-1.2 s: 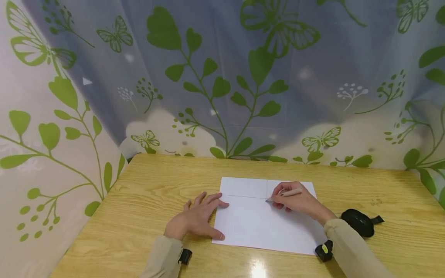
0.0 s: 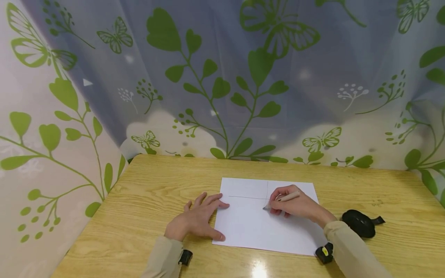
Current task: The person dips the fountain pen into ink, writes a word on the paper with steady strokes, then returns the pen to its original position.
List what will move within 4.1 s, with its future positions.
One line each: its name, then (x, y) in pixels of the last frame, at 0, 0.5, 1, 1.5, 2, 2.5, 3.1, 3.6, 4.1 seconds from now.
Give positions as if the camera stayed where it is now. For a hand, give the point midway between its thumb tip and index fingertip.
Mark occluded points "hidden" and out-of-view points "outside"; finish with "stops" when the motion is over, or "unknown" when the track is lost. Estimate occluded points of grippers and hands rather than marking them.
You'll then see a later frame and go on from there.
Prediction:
beige fountain pen: (283, 200) (281, 202) (278, 206) (276, 208) (273, 211) (270, 214) (266, 218) (260, 221) (256, 223)
right hand: (268, 201) (266, 204) (263, 207) (261, 211) (259, 213) (256, 217) (251, 222) (247, 225) (244, 229)

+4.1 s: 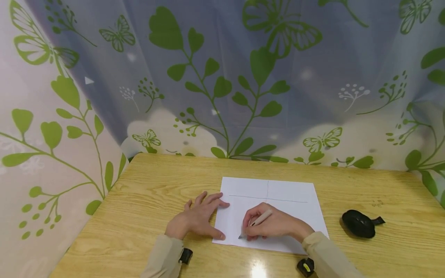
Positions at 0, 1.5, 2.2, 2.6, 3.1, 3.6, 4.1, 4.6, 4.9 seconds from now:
beige fountain pen: (257, 222) (282, 199) (289, 195) stops
right hand: (244, 228) (265, 198) (273, 192) (272, 193) stops

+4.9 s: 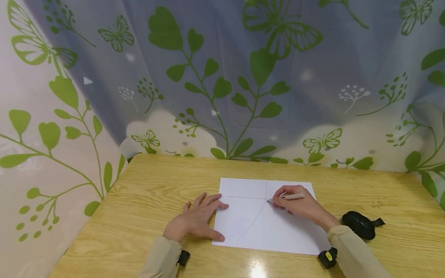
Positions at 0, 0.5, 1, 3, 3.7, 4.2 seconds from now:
beige fountain pen: (286, 198) (287, 199) (289, 201) (299, 213) (302, 216) (304, 220)
right hand: (271, 196) (272, 197) (273, 199) (280, 210) (283, 214) (285, 217)

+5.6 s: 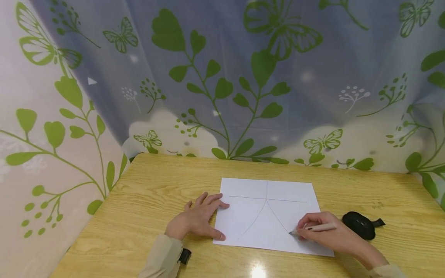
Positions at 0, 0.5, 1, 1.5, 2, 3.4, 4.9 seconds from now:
beige fountain pen: (314, 229) (316, 231) (321, 235) (322, 235) (322, 235) (330, 219) (325, 211)
right hand: (293, 226) (295, 228) (299, 232) (300, 232) (300, 232) (307, 208) (317, 200)

